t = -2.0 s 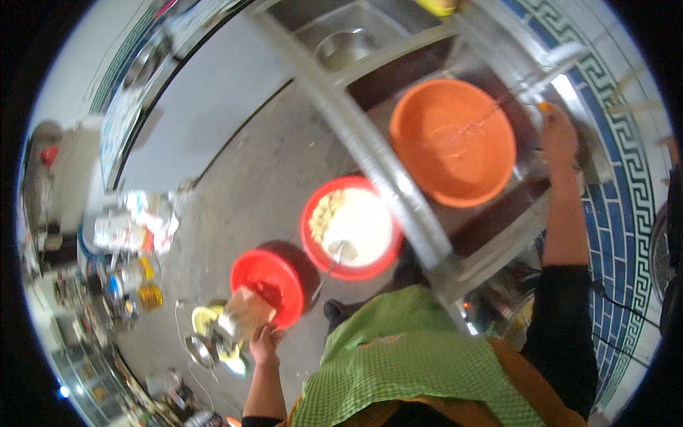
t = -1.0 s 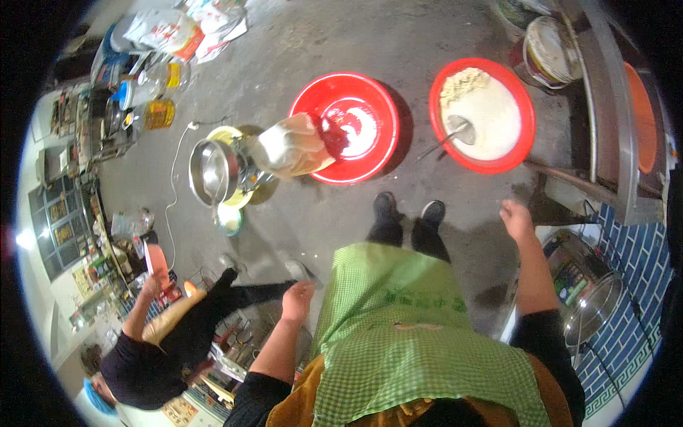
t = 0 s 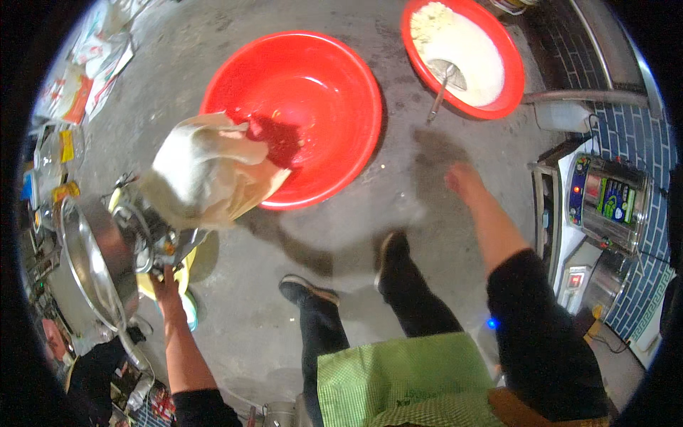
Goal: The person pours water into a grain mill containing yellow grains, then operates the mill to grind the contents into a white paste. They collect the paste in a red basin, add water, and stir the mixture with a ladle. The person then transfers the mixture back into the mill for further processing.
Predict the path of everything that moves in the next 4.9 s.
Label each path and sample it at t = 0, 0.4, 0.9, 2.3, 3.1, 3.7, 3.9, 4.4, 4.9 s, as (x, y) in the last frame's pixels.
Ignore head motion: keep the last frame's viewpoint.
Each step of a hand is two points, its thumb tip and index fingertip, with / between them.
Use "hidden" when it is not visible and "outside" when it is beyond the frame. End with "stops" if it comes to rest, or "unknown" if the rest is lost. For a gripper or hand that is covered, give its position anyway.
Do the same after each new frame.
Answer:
red basin of white paste: (463, 56) (463, 56) (462, 66) (450, 113) stops
metal wire skimmer: (445, 81) (445, 81) (445, 81) (465, 130) (455, 138) (455, 167) (432, 151) (433, 105) (470, 88)
left hand: (162, 270)/(150, 267) (146, 271)/(138, 268) (144, 262)/(136, 267) (147, 261)/(147, 258) (147, 264)/(146, 258) stops
right hand: (452, 167)/(450, 168) (461, 98)/(457, 99) (464, 115)/(460, 116) (458, 178)/(463, 168) (472, 175)/(472, 175) (487, 211)/(483, 191) (452, 202)/(450, 181) (440, 152)/(445, 137) (464, 131)/(465, 123)

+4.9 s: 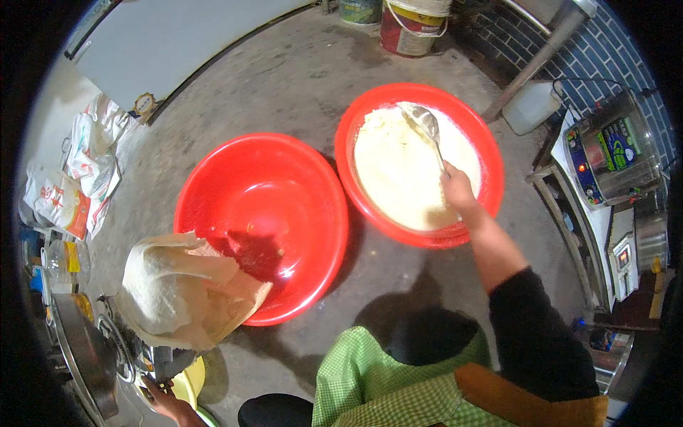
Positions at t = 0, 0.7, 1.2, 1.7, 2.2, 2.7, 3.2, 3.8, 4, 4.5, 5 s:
metal wire skimmer: (425, 127) (437, 198) (461, 141) (453, 195) (416, 174) (403, 151) (445, 197) (423, 183) (420, 153) (396, 143) (429, 207)
right hand: (441, 177)/(440, 168) (478, 244)/(471, 229) (478, 185)/(476, 174) (473, 245)/(471, 231) (441, 207)/(435, 210) (433, 192)/(428, 180) (488, 249)/(481, 228) (453, 233)/(447, 211) (438, 194)/(438, 176) (411, 191)/(412, 173) (480, 253)/(468, 229)

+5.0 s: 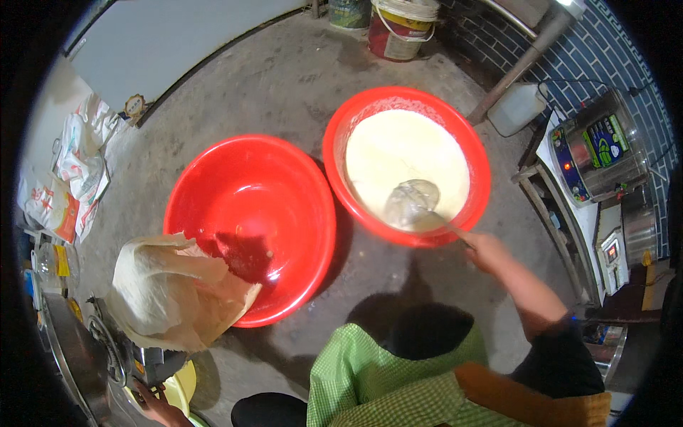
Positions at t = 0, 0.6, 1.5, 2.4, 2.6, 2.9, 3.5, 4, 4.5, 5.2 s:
metal wire skimmer: (416, 206) (409, 171) (421, 200) (422, 188) (434, 202) (421, 208) (424, 140) (426, 182) (423, 167) (280, 217)
right hand: (468, 251)/(455, 227) (431, 214)/(430, 196) (448, 252)/(444, 237) (456, 231)/(450, 213) (487, 252)/(478, 229) (463, 250)/(456, 229) (444, 179)/(442, 165) (462, 251)/(461, 226) (456, 225)/(461, 202) (341, 243)/(347, 257)

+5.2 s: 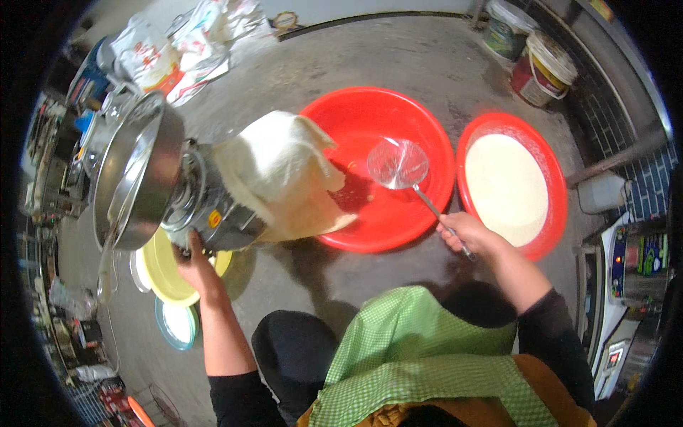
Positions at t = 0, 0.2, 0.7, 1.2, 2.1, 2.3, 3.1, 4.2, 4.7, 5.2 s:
metal wire skimmer: (403, 171) (397, 188) stops
clear plastic scoop ladle: (127, 187) (127, 187) (127, 187) (120, 176) (533, 198) (510, 193) (517, 135) (154, 84) (176, 41) (522, 178)
left hand: (192, 234)/(183, 229) (195, 231)/(186, 228) (204, 229)/(182, 229) (203, 226)/(181, 229) (168, 243)/(163, 243) (165, 242)/(159, 246) (189, 235)/(177, 234) (214, 222)/(185, 232) (209, 227)/(185, 232) (177, 240)/(173, 239)
right hand: (445, 215)/(443, 229) (425, 221)/(428, 231) (196, 211)/(176, 180) (81, 224)/(96, 191) (532, 223)/(531, 225) (505, 213)/(503, 220) (539, 168)/(537, 186) (162, 95)/(180, 80) (210, 69)/(231, 63) (527, 205)/(527, 209)

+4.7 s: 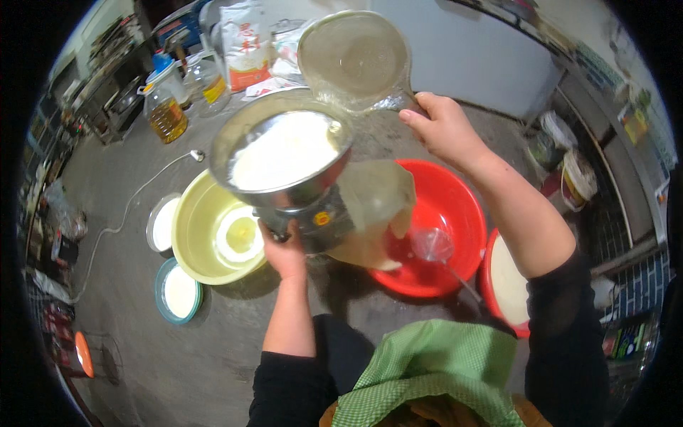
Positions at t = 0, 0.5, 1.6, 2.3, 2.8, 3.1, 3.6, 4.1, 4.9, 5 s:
clear plastic scoop ladle: (356, 64) (527, 271) (531, 258) (484, 108) (341, 87) (314, 96) (456, 125) (538, 284) (499, 261) (508, 263)
left hand: (293, 223)/(263, 216) (252, 219)/(241, 216) (255, 216)/(240, 214) (291, 220)/(263, 211) (301, 220)/(265, 215) (301, 222)/(265, 215) (281, 222)/(257, 216) (245, 218)/(232, 214) stops
right hand: (406, 116)/(418, 121) (530, 289)/(529, 294) (538, 280)/(531, 288) (535, 148)/(538, 174) (376, 109)/(397, 121) (367, 118)/(377, 112) (484, 187)/(486, 198) (537, 297)/(533, 302) (506, 280)/(500, 286) (514, 282)/(509, 289)

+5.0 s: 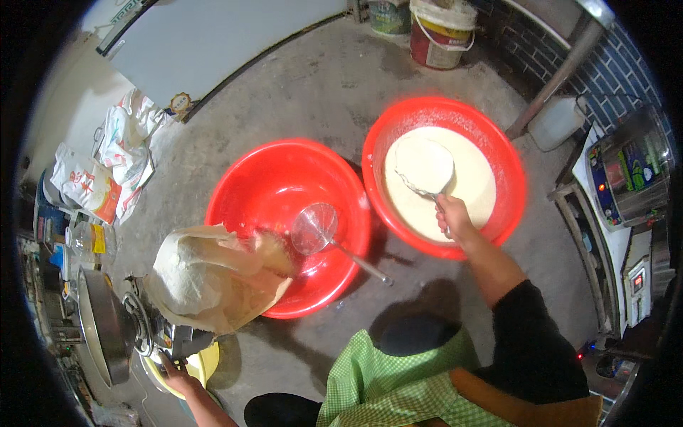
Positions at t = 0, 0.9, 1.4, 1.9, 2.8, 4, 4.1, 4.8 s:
clear plastic scoop ladle: (425, 168) (73, 244) (69, 299) (55, 254) (468, 189) (140, 191) (76, 242) (77, 306)
left hand: (160, 355)/(159, 352) (173, 338)/(161, 346) (176, 337)/(161, 347) (175, 341)/(162, 346) (157, 356)/(154, 358) (173, 340)/(162, 343) stops
right hand: (441, 195)/(439, 208) (87, 240)/(110, 259) (84, 295)/(86, 290) (96, 265)/(101, 257) (464, 211)/(467, 216) (192, 192)/(219, 221) (94, 237)/(116, 256) (81, 284)/(77, 282)

